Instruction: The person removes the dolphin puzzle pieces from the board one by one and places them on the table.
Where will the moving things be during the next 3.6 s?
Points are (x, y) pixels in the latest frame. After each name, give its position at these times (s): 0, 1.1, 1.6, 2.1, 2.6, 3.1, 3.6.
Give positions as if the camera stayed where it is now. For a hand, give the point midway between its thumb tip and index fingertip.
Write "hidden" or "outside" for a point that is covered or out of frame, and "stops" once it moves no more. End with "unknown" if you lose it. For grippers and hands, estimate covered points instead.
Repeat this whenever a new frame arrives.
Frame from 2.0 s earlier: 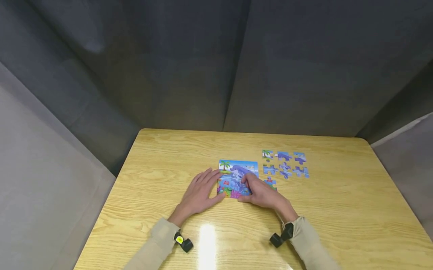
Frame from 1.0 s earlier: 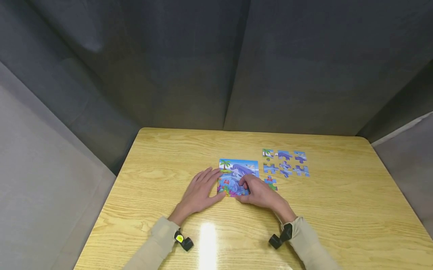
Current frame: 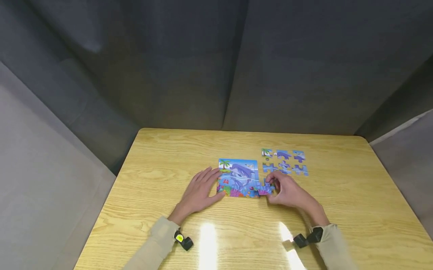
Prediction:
puzzle piece with dolphin tail and pink coral: (265, 190) (287, 185) stops
right hand: (273, 189) (294, 185) (284, 183) (259, 186) (254, 188) stops

